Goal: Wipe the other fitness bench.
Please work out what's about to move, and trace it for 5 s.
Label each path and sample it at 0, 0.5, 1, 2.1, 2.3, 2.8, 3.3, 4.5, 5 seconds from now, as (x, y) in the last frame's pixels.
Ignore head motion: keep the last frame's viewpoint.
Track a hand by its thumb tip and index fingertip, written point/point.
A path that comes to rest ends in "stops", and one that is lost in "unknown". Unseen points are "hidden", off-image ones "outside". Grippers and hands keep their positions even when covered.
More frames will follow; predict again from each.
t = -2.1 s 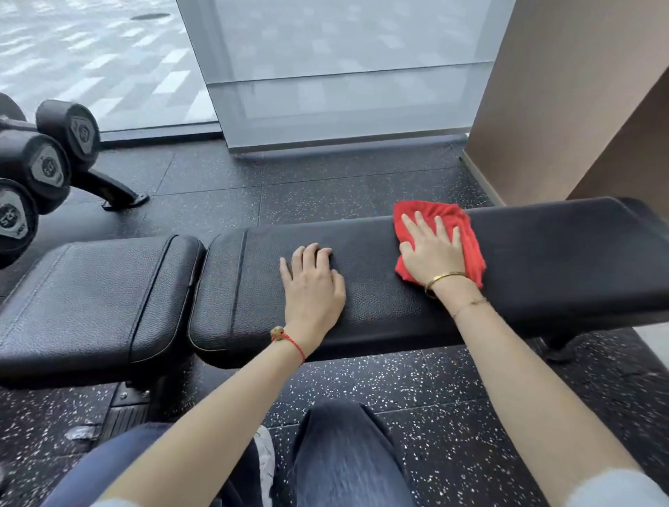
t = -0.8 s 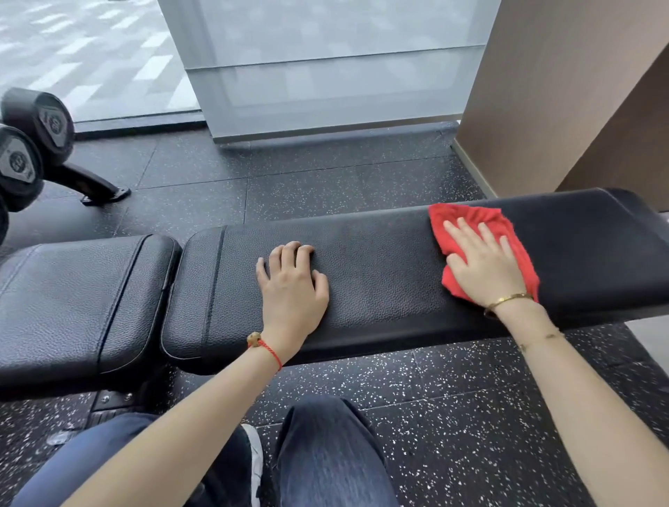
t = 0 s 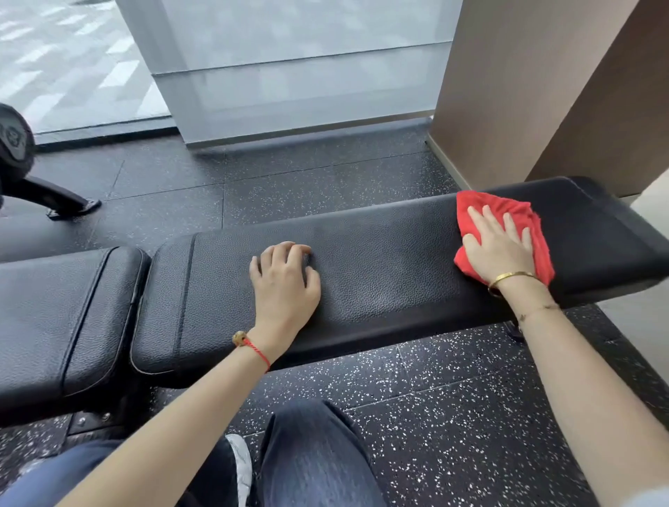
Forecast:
red towel: (503, 237) (425, 252) (480, 215) (304, 272) (330, 289) (302, 245) (350, 266) (397, 272) (458, 232)
left hand: (307, 270)/(305, 254) (337, 267)/(328, 249) (337, 266)/(328, 247) (220, 287)/(220, 268) (220, 287)/(220, 268) (222, 288)/(221, 268) (220, 286)/(219, 265) (333, 266)/(317, 242) (358, 272)/(342, 250)
right hand: (469, 236)/(473, 210) (396, 262)/(385, 227) (448, 210)/(450, 187) (273, 288)/(259, 252) (303, 309)/(285, 269) (270, 253)/(262, 223) (319, 276)/(311, 240) (367, 282)/(358, 243) (425, 230)/(425, 203)

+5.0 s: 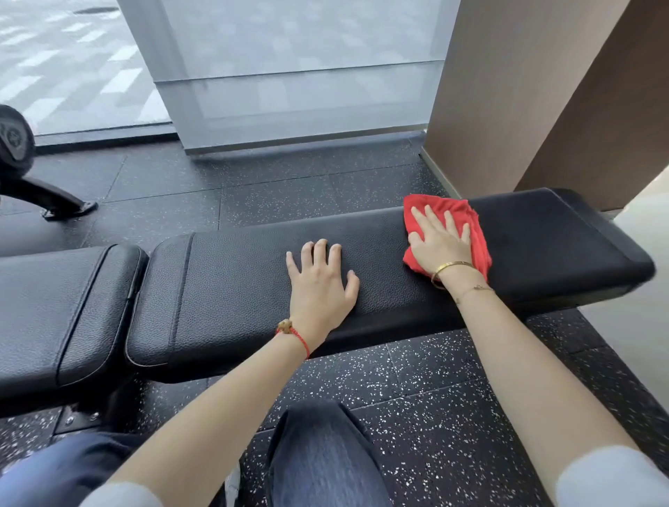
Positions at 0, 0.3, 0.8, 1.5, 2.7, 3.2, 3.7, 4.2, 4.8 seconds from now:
red towel: (446, 236) (406, 249) (497, 235) (456, 249) (215, 302) (177, 263) (178, 259) (233, 282) (301, 285)
left hand: (349, 272)/(335, 251) (349, 271)/(336, 252) (348, 272)/(334, 253) (348, 273)/(335, 254) (83, 310)/(82, 291) (83, 313)/(83, 292) (82, 313)/(84, 291) (86, 312)/(83, 291) (188, 285)/(191, 263)
right hand: (414, 234)/(415, 209) (377, 253)/(370, 222) (467, 229)/(470, 209) (429, 248)/(422, 220) (192, 329)/(161, 297) (137, 283)/(124, 257) (138, 271)/(130, 245) (200, 298)/(190, 264) (273, 300)/(259, 263)

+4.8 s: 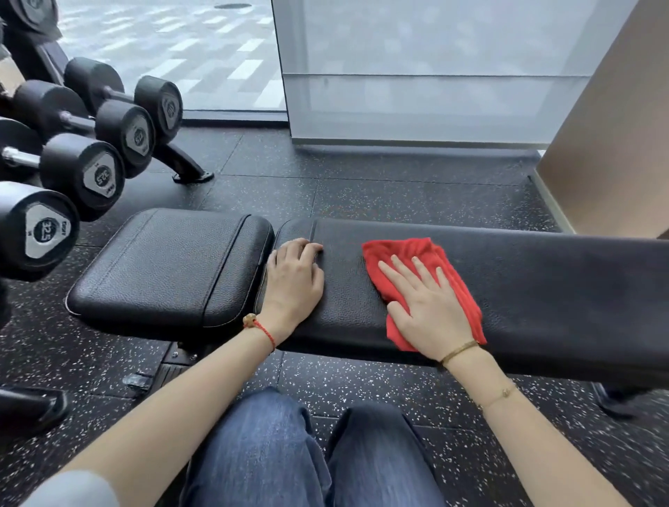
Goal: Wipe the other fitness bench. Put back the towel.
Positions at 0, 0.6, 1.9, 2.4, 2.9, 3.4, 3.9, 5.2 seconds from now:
red towel: (422, 293) (407, 279) (544, 296) (502, 262) (392, 286) (380, 286) (370, 277) hidden
left hand: (313, 267)/(317, 248) (315, 269)/(317, 251) (351, 278)/(333, 256) (355, 278)/(337, 259) (334, 275)/(334, 259) (331, 279)/(331, 260) (321, 267)/(324, 255) unknown
right hand: (391, 301)/(383, 262) (374, 287)/(368, 249) (505, 292)/(507, 258) (466, 253)/(473, 226) (371, 275)/(382, 243) (392, 280)/(411, 270) (372, 266)/(389, 251) unknown

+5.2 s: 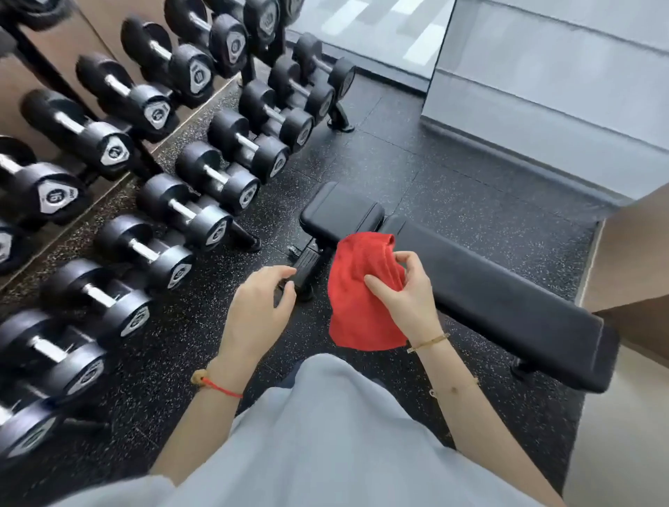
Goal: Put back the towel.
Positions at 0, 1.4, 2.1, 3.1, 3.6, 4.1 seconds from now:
red towel: (367, 292) outside outside outside outside outside
left hand: (288, 286)/(293, 272) outside outside outside outside outside
right hand: (366, 279)/(384, 265) outside outside outside outside outside

